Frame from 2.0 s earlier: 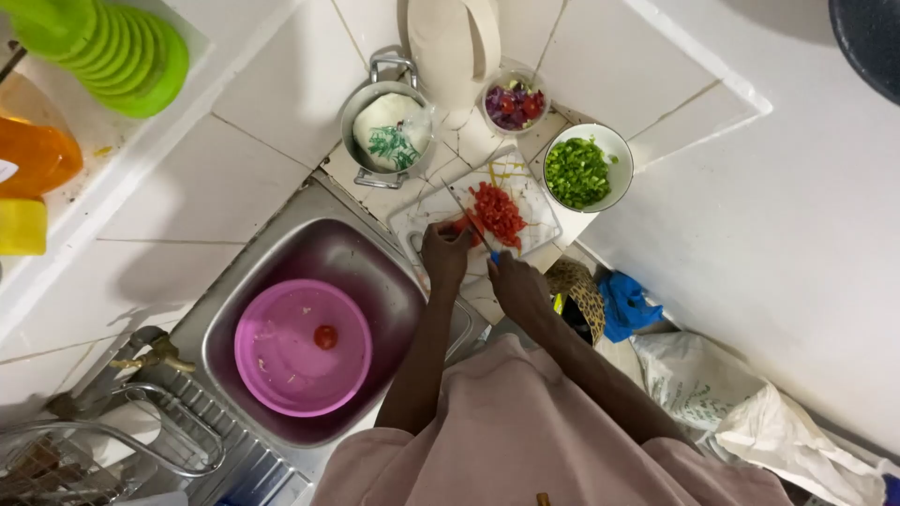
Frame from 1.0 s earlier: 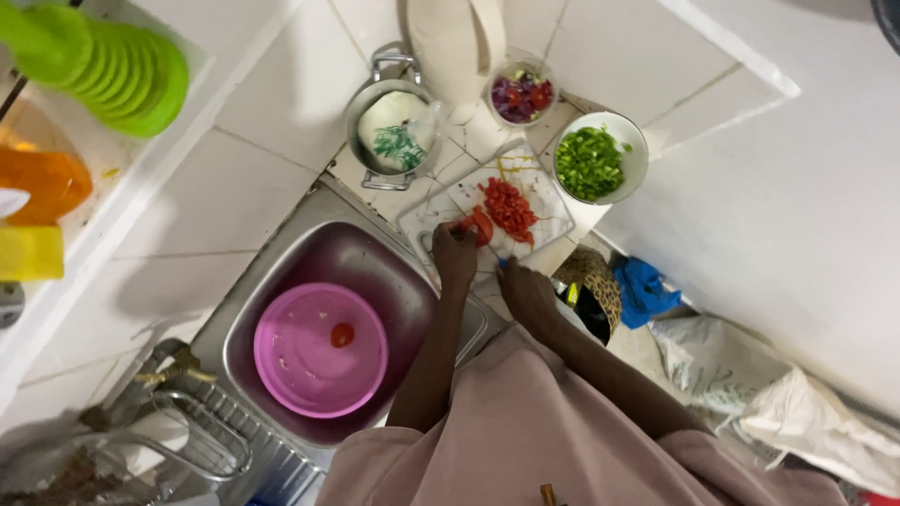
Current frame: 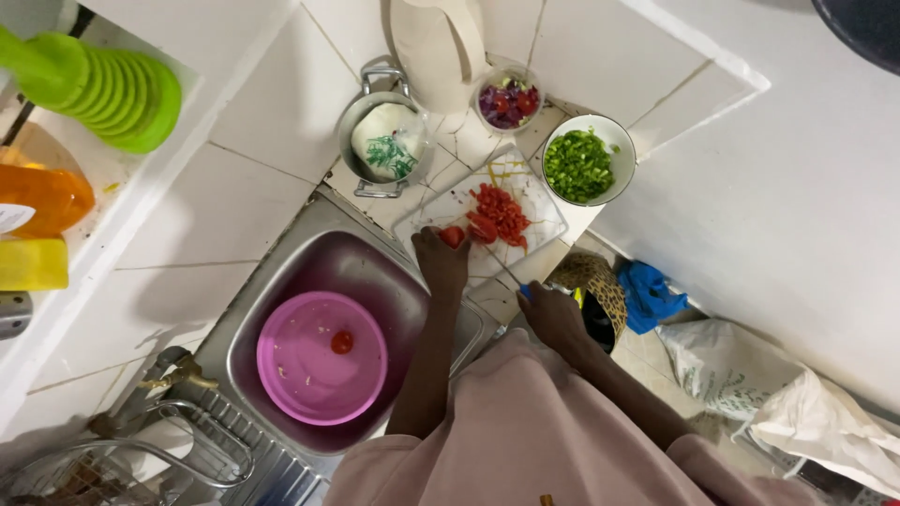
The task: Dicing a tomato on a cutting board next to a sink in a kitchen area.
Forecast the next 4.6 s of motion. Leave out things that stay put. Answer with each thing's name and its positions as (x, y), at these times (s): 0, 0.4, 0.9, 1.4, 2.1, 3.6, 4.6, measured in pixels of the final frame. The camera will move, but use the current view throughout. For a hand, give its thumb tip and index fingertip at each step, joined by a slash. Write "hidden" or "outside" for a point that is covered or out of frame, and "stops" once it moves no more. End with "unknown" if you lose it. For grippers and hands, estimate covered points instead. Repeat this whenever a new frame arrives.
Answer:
blue-handled knife: (505, 268) (529, 267) (520, 260) (525, 254) (552, 246) (498, 263) (489, 249)
tomato half: (451, 236) (483, 237) (486, 249) (484, 249) (491, 252) (469, 242) (470, 240)
tomato half: (481, 228) (475, 228) (468, 228) (460, 222) (507, 178) stops
left hand: (469, 238)/(439, 232) (500, 244)/(476, 211) (485, 264)/(481, 237) (464, 239)/(459, 208) (483, 267)/(494, 263) (477, 251)/(474, 237) (473, 252)/(468, 240)
right hand: (512, 292)/(534, 302) (529, 300)/(548, 316) (526, 291)/(541, 305) (527, 286)/(543, 299) (551, 282)/(565, 309) (512, 276)/(523, 299) (502, 266)/(510, 286)

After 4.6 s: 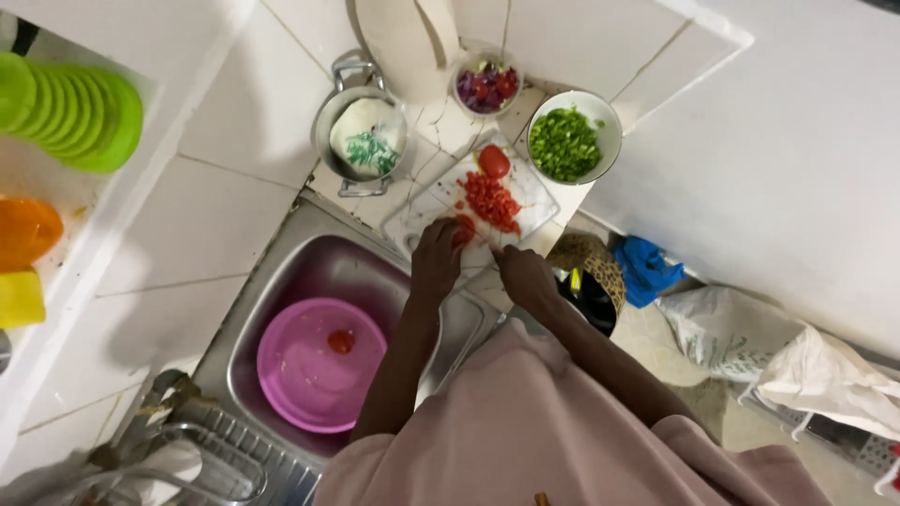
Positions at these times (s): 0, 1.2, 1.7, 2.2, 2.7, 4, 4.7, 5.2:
blue-handled knife: (482, 236) (467, 239) (475, 250) (489, 262) (444, 218) (486, 265) (481, 265) (504, 277)
right hand: (497, 252)/(508, 271) (473, 242)/(486, 264) (474, 249)/(495, 276) (500, 272)/(511, 289) (460, 240)/(473, 260) (502, 286)/(521, 308) (494, 279)/(512, 306) (527, 310)/(544, 331)

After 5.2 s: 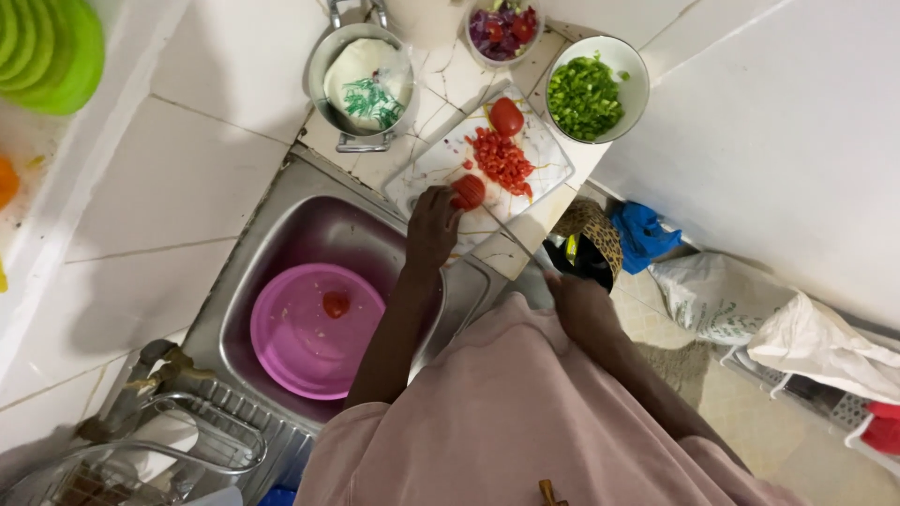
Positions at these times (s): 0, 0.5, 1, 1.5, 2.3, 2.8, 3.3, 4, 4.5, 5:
blue-handled knife: (516, 242) (450, 185) (497, 235) (453, 187) (512, 232) (512, 216) (507, 202) (481, 180) (488, 194) (509, 202)
left hand: (462, 207)/(457, 194) (464, 204)/(460, 201) (463, 206)/(456, 200) (462, 202)/(458, 199) (456, 206)/(453, 198) (466, 211)/(482, 184) (488, 207)/(486, 183) stops
right hand: (542, 277)/(556, 298) (465, 203)/(483, 230) (516, 261)/(533, 287) (466, 210)/(482, 233) (533, 264)/(548, 298) (531, 248)/(534, 282) (524, 225)/(530, 258) (488, 193)/(505, 219) (494, 199)/(511, 225) (524, 230)/(545, 242)

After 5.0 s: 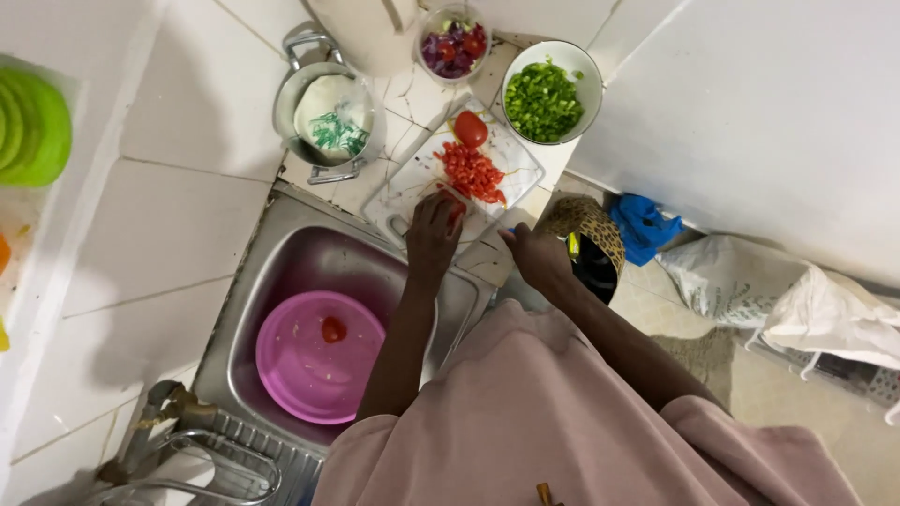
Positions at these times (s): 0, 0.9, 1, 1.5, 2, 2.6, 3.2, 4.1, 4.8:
blue-handled knife: (482, 212) (466, 217) (465, 211) (469, 216) (480, 221) (443, 196) (456, 216) (451, 215) (456, 224)
tomato half: (454, 211) (446, 200) (448, 200) (451, 205) (449, 207) (447, 201) (446, 206) (438, 205) (436, 202)
right hand: (499, 237)/(524, 247) (484, 230)/(509, 257) (472, 223)/(498, 247) (482, 235)/(502, 255) (497, 239)/(523, 253) (453, 206)/(477, 235) (458, 220)/(486, 247) (469, 236)/(495, 261) (464, 235)/(490, 256)

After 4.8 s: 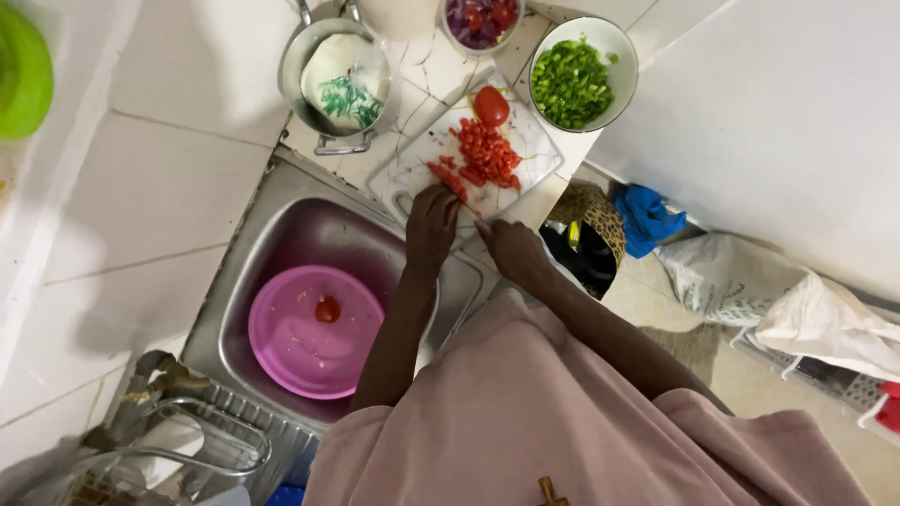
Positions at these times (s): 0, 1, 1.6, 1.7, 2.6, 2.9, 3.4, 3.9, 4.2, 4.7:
blue-handled knife: (467, 208) (464, 209) (464, 206) (466, 210) (469, 212) (462, 210) (492, 200) (488, 189) (488, 199) (481, 187)
tomato half: (449, 184) (453, 193) (454, 194) (452, 191) (446, 189) (447, 188) (454, 170) (459, 167) (449, 162) hidden
left hand: (459, 201)/(455, 194) (455, 203)/(455, 200) (452, 200)/(451, 201) (452, 200)/(452, 202) (449, 202)/(447, 197) (446, 201)/(447, 199) (445, 183)/(445, 179) (445, 149)/(448, 146) (443, 188)/(440, 172) (430, 187)/(427, 165)
right hand: (474, 220)/(499, 244) (478, 226)/(502, 253) (472, 222)/(498, 245) (474, 225)/(502, 247) (481, 230)/(504, 253) (459, 215)/(486, 242) (505, 222)/(525, 246) (504, 225)/(513, 250) (502, 234)/(513, 254) (495, 213)/(516, 236)

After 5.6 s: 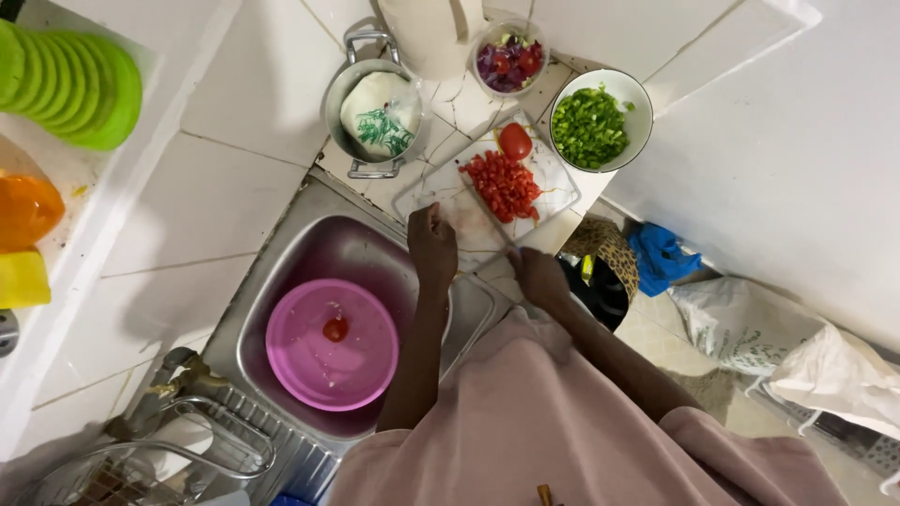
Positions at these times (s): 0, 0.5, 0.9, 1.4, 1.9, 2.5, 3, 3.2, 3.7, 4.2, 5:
blue-handled knife: (492, 222) (535, 220) (568, 214) (501, 230) (469, 199) (490, 217) (494, 227) (470, 208) (497, 227) (487, 227) (491, 234)
tomato half: (515, 141) (515, 141) (523, 144) (459, 221) (478, 219) (480, 223) (476, 220) (475, 220) stops
left hand: (441, 223)/(437, 207) (495, 168)/(482, 163) (521, 157)/(525, 125) (466, 231)/(447, 218) (479, 227)/(486, 215) (476, 227)/(485, 216) (475, 228)/(479, 215) (473, 228)/(476, 216) (474, 231)/(475, 218) stops
right hand: (507, 244)/(518, 272) (545, 251)/(560, 282) (580, 241)/(581, 281) (523, 251)/(533, 275) (481, 212)/(501, 241) (494, 225)/(513, 254) (498, 233)/(516, 265) (477, 218)/(498, 246) (507, 238)/(532, 259) (490, 235)/(505, 264) (508, 256)/(525, 283)

